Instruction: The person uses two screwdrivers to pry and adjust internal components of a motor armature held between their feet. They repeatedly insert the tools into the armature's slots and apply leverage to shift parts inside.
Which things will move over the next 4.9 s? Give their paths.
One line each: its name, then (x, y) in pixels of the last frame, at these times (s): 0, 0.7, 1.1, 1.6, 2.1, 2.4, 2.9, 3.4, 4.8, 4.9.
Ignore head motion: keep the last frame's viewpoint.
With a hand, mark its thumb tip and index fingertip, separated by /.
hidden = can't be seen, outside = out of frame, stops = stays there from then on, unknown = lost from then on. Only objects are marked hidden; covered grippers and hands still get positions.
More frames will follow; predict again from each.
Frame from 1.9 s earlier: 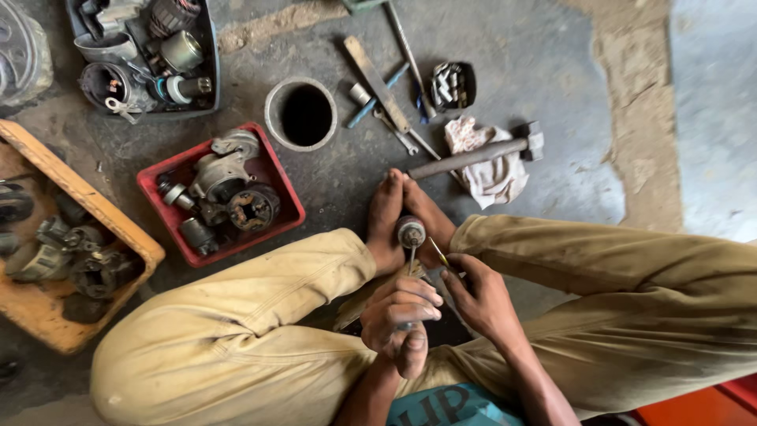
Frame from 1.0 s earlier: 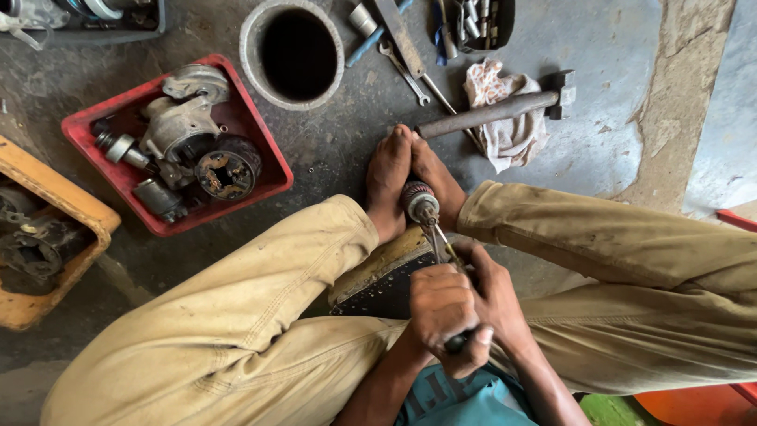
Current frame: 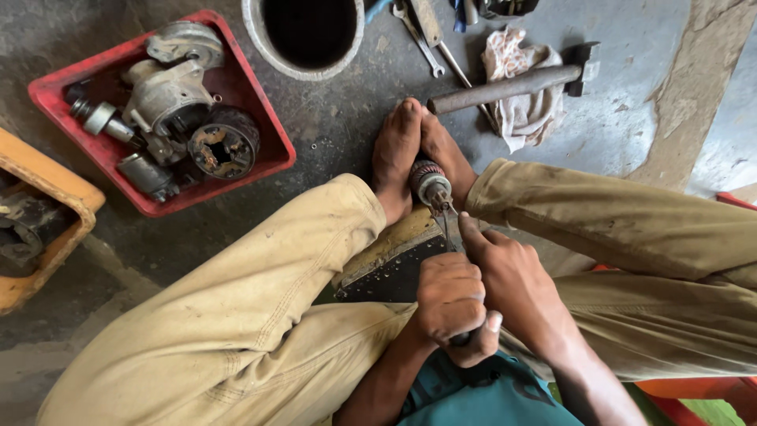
small yellow-handled screwdriver: (464, 222) (465, 217) (465, 218) (464, 219) (463, 219) (464, 226) (460, 226) (458, 229) (438, 224) (451, 222)
left hand: (492, 313)/(457, 319) (498, 315)/(464, 320) (514, 318)/(484, 322) (500, 317)/(466, 321) (499, 323)/(459, 328) (505, 327)/(465, 331) (501, 327)/(458, 329) (491, 327)/(452, 327) stops
right hand: (475, 268)/(465, 208) (490, 242)/(492, 240) (492, 232)/(475, 232) (476, 232)/(465, 220) (475, 239)/(464, 221) (471, 243)/(465, 224) (464, 246)/(457, 221) (456, 248)/(455, 218) (439, 246)/(436, 214) (454, 240)/(454, 214)

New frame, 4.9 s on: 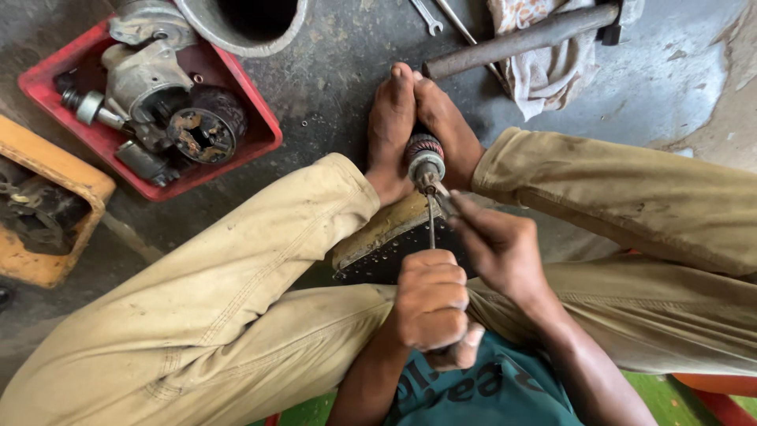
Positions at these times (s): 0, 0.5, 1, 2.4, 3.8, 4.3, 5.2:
large green-handled screwdriver: (433, 251) (435, 253) (431, 255) (436, 258) stops
small yellow-handled screwdriver: (452, 202) (476, 202) (475, 204) (463, 222) (474, 210) stops
left hand: (479, 321)/(438, 324) (471, 316)/(438, 316) (452, 304)/(446, 295) (471, 324)/(449, 320) (473, 323)/(447, 327) (489, 328)/(458, 329) (478, 322)/(451, 324)
right hand: (456, 222)/(455, 193) (476, 218)/(472, 188) (476, 224)/(473, 194) (459, 240)/(462, 204) (486, 223)/(488, 224) (474, 228)/(473, 219) (474, 223)/(469, 207)

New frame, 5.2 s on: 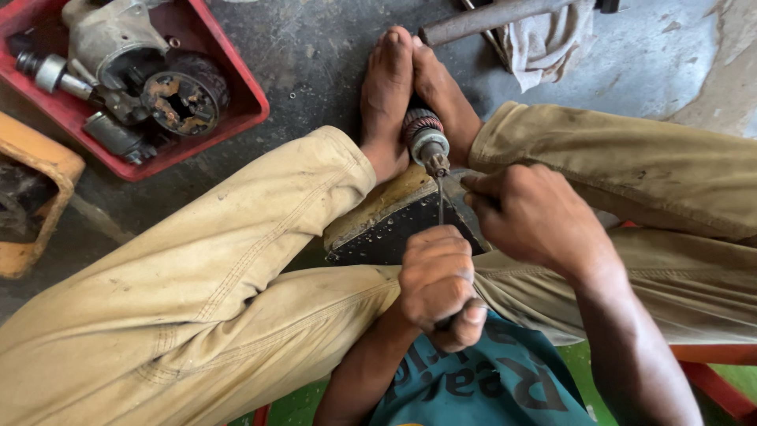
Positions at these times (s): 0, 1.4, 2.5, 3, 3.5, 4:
right hand: (472, 198)/(466, 182) (468, 201)/(466, 182) (453, 206)/(454, 179) (453, 207)/(453, 173) (473, 202)/(468, 171) (471, 191)/(465, 180)

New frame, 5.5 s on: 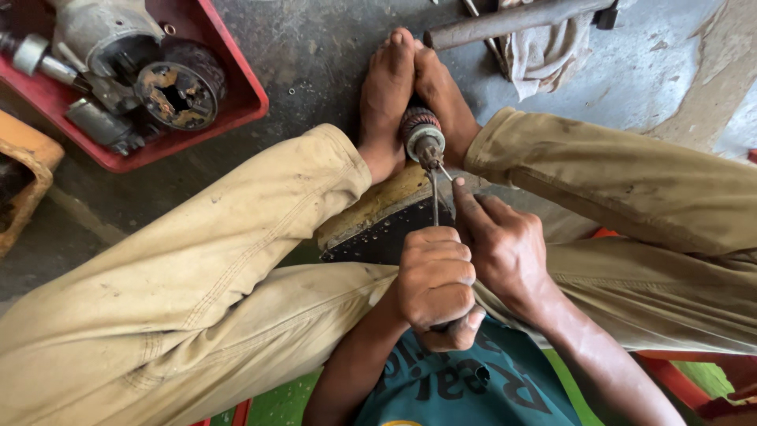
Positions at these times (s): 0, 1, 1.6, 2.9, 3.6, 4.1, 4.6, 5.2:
small yellow-handled screwdriver: (454, 183) (450, 185) (447, 185) (447, 176) (507, 189) (475, 202) (469, 212) (462, 200)
left hand: (480, 309)/(440, 301) (483, 299)/(441, 297) (479, 300)/(440, 296) (458, 290)/(427, 288) (471, 287)/(439, 283) (470, 295)/(445, 290) (495, 297)/(463, 299) (487, 274)/(487, 245)
right hand: (463, 221)/(455, 181) (450, 212)/(450, 179) (449, 202)/(450, 179) (448, 197)/(448, 168) (488, 199)/(507, 176) (474, 215)/(475, 184) (466, 230)/(469, 191) (467, 228)/(464, 183)

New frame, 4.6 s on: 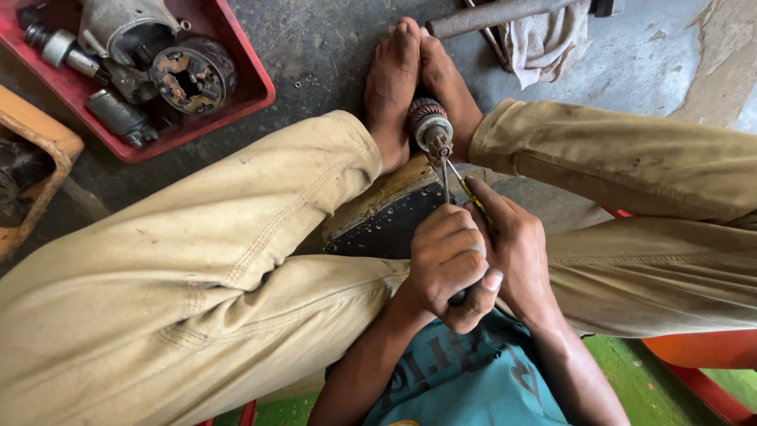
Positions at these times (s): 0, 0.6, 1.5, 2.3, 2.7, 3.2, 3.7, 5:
large green-handled screwdriver: (448, 213) (453, 208) (438, 208) (447, 220) (441, 224) (438, 223) (433, 226) (436, 231)
small yellow-handled screwdriver: (473, 199) (465, 185) (453, 173) (457, 170) (454, 176) (452, 176) (452, 187) (489, 195)
left hand: (499, 272)/(467, 277) (491, 249)/(490, 217) (454, 239)/(431, 205) (466, 244)/(464, 190) (445, 245)/(451, 250) (447, 244)/(451, 252) (446, 248)/(445, 259) (444, 258)/(445, 271)
right hand: (471, 217)/(473, 178) (471, 213)/(467, 168) (456, 199)/(453, 168) (469, 191)/(457, 167) (462, 204)/(455, 172) (459, 210)/(455, 170) (451, 205)/(452, 176) (484, 207)/(491, 178)

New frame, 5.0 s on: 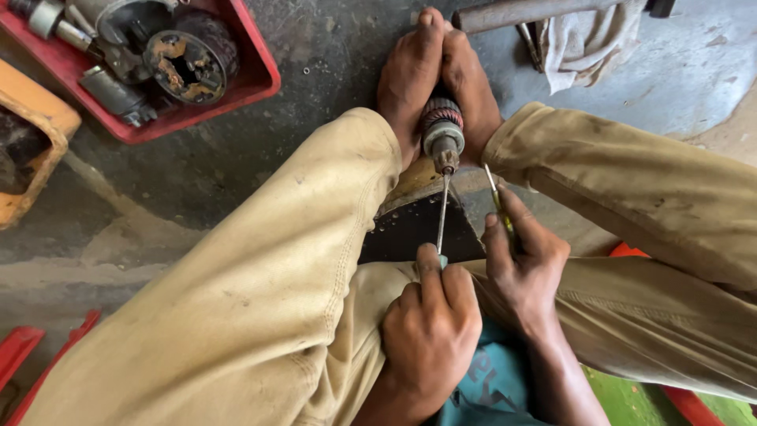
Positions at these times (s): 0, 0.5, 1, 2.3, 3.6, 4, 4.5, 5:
large green-handled screwdriver: (440, 245) (446, 245) (453, 246) (446, 249) (426, 240) (423, 240) (426, 235) (428, 234)
small yellow-handled screwdriver: (500, 207) (473, 206) (474, 201) (470, 198) (451, 191) (451, 190) (465, 186) (465, 185)
left hand: (446, 274)/(445, 288) (457, 265)/(456, 286) (465, 263)/(464, 283) (461, 274)/(458, 294) (427, 276)/(432, 291) (430, 279)/(429, 291) (428, 278)/(427, 283) (421, 265)/(425, 283)
right hand: (494, 219)/(505, 188) (469, 226)/(468, 207) (474, 215)/(467, 229) (472, 200)/(465, 225) (457, 191)/(449, 219) (455, 190)/(449, 215) (470, 184)/(469, 208) (473, 182)/(474, 207)

